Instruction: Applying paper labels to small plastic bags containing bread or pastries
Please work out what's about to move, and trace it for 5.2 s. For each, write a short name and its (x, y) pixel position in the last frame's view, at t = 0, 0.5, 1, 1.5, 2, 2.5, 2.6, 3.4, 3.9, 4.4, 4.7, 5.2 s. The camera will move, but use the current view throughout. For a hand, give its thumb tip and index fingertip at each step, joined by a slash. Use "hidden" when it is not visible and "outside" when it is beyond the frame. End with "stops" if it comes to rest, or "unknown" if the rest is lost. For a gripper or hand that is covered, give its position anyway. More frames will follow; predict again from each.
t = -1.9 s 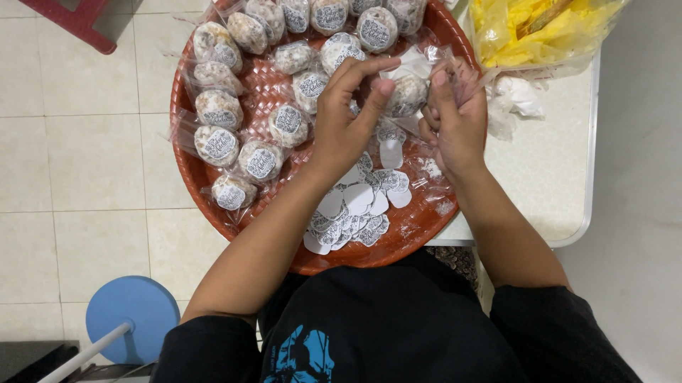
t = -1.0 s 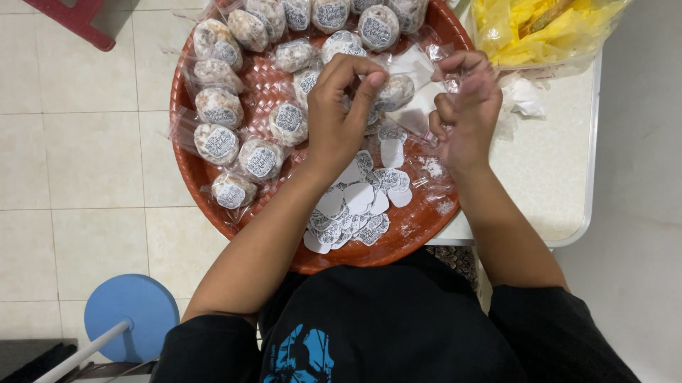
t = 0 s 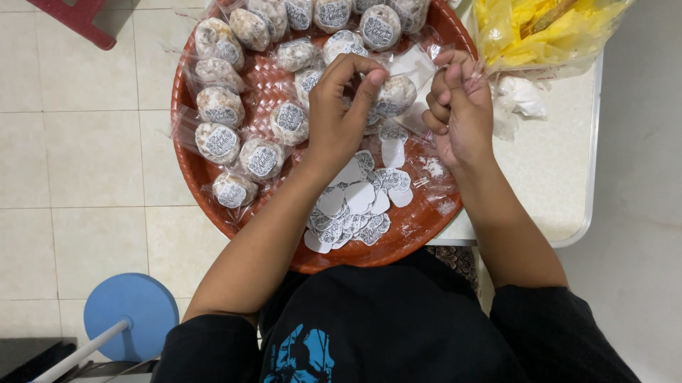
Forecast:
bagged powdered pastry with label: (394, 96) (399, 96) (401, 94) (402, 92) (404, 87) (404, 83) (403, 81) (407, 66) (399, 75) (394, 82) (393, 85) (354, 45)
bunch of clear adhesive backing strips: (476, 77) (464, 96) (463, 95) (464, 95) (467, 94) (468, 92) (468, 92) (473, 87) (466, 85) (464, 90) (465, 90) (471, 78)
left hand: (379, 73)/(384, 76) (384, 74)/(386, 82) (387, 78)/(386, 77) (383, 76)/(384, 79) (386, 76)/(383, 81) (384, 74)/(380, 85) (380, 73)/(379, 81) (379, 82)/(371, 87) (379, 90)/(360, 35) (391, 82)/(391, 68) (392, 85)/(377, 34) (350, 56)/(335, 19)
right hand: (452, 62)/(438, 66) (423, 78)/(428, 87) (426, 80)/(427, 91) (427, 80)/(428, 90) (431, 75)/(431, 89) (439, 75)/(433, 88) (435, 76)/(431, 91) (433, 81)/(440, 94) (423, 91)/(433, 104) (416, 95)/(428, 110) (422, 89)/(435, 112) (444, 68)/(441, 98)

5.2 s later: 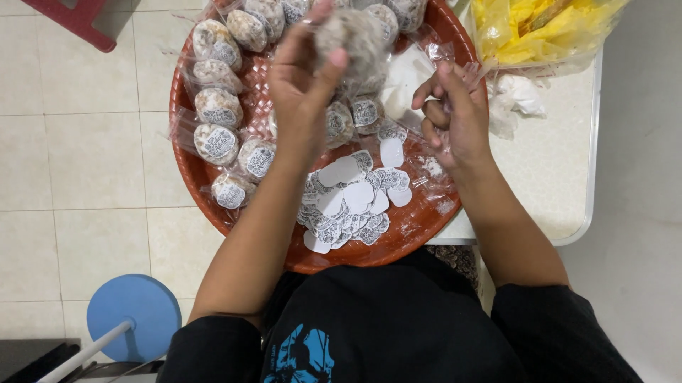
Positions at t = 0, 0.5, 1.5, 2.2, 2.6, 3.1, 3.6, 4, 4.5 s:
bagged powdered pastry with label: (350, 45) (251, 43) (260, 89) stops
bagged powdered pastry with label: (217, 107) (217, 107) (222, 110) (291, 76) (383, 93) (382, 91) (377, 98) (371, 104) (371, 103)
bunch of clear adhesive backing strips: (469, 77) (468, 77) (463, 77) (442, 92) (437, 102) (435, 101) (461, 103) (457, 120) (440, 116)
left hand: (346, 55)/(331, 18) (267, 71)/(254, 37) (180, 105)/(155, 39) (294, 49)/(277, 15) (386, 79)/(352, 27) (379, 76)/(376, 73) (388, 87)/(384, 80) (397, 97)/(395, 91) (393, 95)/(388, 100)
right hand: (441, 67)/(439, 97) (436, 67)/(437, 94) (432, 66)/(433, 93) (398, 94)/(394, 88) (382, 114)/(393, 78) (382, 114)/(390, 88) (420, 80)/(436, 87) (435, 95)/(414, 92) (396, 103)/(402, 102)

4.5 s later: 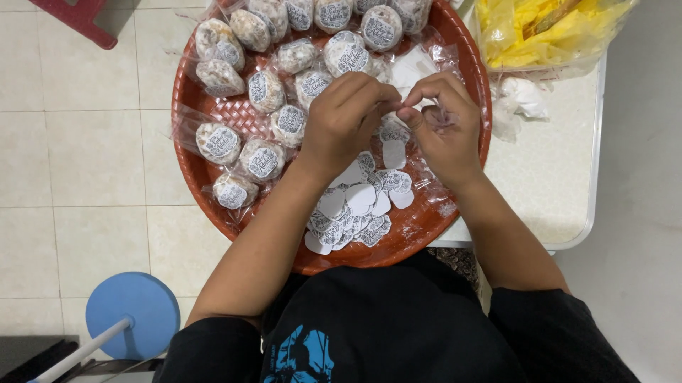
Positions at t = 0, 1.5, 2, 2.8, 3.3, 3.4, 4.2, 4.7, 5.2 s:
bagged powdered pastry with label: (379, 109) (393, 103) (397, 100) (401, 93) (404, 94) (405, 93) (413, 82) (416, 84) (410, 94)
bunch of clear adhesive backing strips: (444, 119) (455, 98) (466, 98) (466, 99) (469, 100) (470, 101) (482, 103) (485, 97) (481, 95)
left hand: (397, 98)/(393, 103) (380, 76)/(372, 78) (379, 76)/(375, 61) (381, 77)/(376, 83) (378, 72)/(375, 86) (381, 74)/(377, 88) (387, 85)/(381, 91) (396, 98)/(383, 74) (402, 120)/(420, 58)
right hand: (401, 106)/(407, 105) (413, 88)/(420, 96) (431, 79)/(434, 92) (431, 80)/(430, 89) (438, 83)/(432, 99) (439, 81)/(433, 101) (446, 89)/(449, 106) (442, 98)/(459, 110) (436, 100)/(437, 93)

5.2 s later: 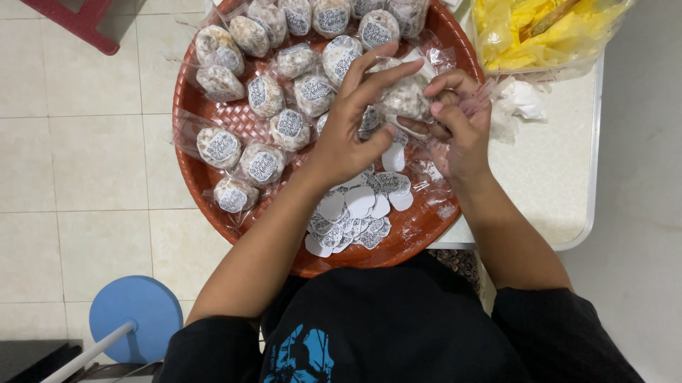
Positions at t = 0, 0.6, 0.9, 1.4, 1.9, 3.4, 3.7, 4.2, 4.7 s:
bagged powdered pastry with label: (406, 99) (393, 92) (291, 47) (284, 84) stops
bagged powdered pastry with label: (220, 83) (220, 83) (220, 83) (220, 83) (195, 72) (377, 113) stops
bunch of clear adhesive backing strips: (476, 99) (474, 90) (477, 86) (474, 86) (471, 86) (460, 120) (452, 124) stops
left hand: (398, 124)/(414, 64) (394, 100)/(393, 75) (282, 35)/(272, 67) (163, 45)/(152, 23) (166, 55)/(166, 60) (389, 100)/(386, 98) (393, 100)/(387, 104) (392, 100)/(389, 106) (394, 97)/(400, 100)
right hand: (433, 104)/(433, 97) (435, 92)/(415, 75) (441, 82)/(425, 72) (438, 82)/(430, 84) (432, 82)/(426, 87) (428, 101)/(401, 107) (396, 118)/(402, 104) (393, 116)/(404, 101) (398, 109)/(407, 106)

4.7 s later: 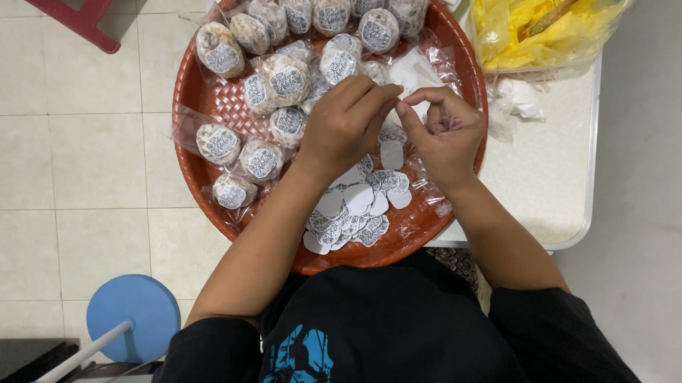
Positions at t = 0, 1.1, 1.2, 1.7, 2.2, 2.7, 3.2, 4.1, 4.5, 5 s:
bunch of clear adhesive backing strips: (450, 122) (453, 119) (452, 119) (447, 116) (449, 119) (454, 126) (461, 129) (491, 81) (454, 94) (446, 104)
left hand: (394, 92)/(400, 96) (389, 92)/(392, 100) (382, 91)/(381, 99) (391, 96)/(388, 101) (390, 91)/(389, 104) (392, 98)/(397, 102) (395, 104)/(396, 105) (370, 81)/(367, 87) (364, 74)/(357, 76) (371, 79)/(374, 70)
right hand: (397, 105)/(407, 103) (400, 109)/(410, 110) (400, 109)/(412, 116) (393, 110)/(402, 102) (398, 106)/(405, 103) (400, 110)/(411, 108) (406, 115)/(415, 110) (488, 63)/(484, 73) (412, 91)/(407, 87) (402, 94)/(406, 96)

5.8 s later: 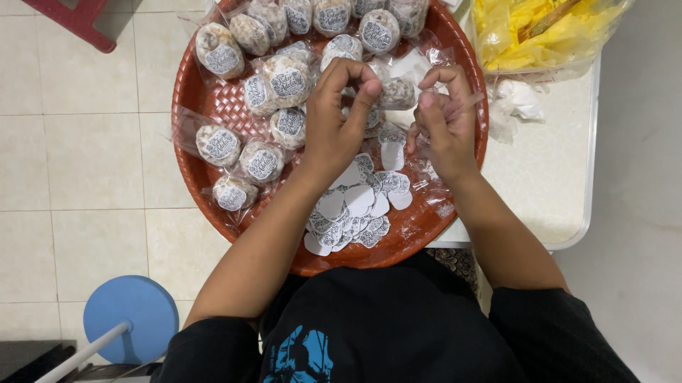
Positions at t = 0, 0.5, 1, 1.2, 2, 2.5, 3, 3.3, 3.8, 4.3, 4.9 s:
bagged powdered pastry with label: (393, 94) (394, 98) (397, 94) (400, 86) (394, 91) (379, 94) (266, 34) (221, 74) (240, 117) stops
bunch of clear adhesive backing strips: (456, 107) (459, 101) (461, 106) (465, 102) (457, 108) (458, 102) (470, 76) (472, 75) (439, 129) (445, 116) (599, 55)
left hand: (375, 80)/(374, 90) (375, 81)/(374, 88) (376, 79)/(373, 92) (380, 83)/(375, 98) (365, 88)/(387, 55) (387, 94)/(366, 82) (285, 39)/(255, 9) (230, 86)/(213, 63) (254, 141)/(236, 103) (358, 157)/(376, 147) (394, 137)/(396, 138)
right hand: (420, 94)/(423, 89) (425, 92)/(424, 101) (434, 90)/(426, 106) (432, 89)/(427, 107) (409, 106)/(410, 122) (414, 100)/(414, 117) (455, 66)/(448, 90) (458, 64)/(443, 84) (425, 160)/(428, 141) (444, 113)/(438, 119) (559, 73)/(563, 64)

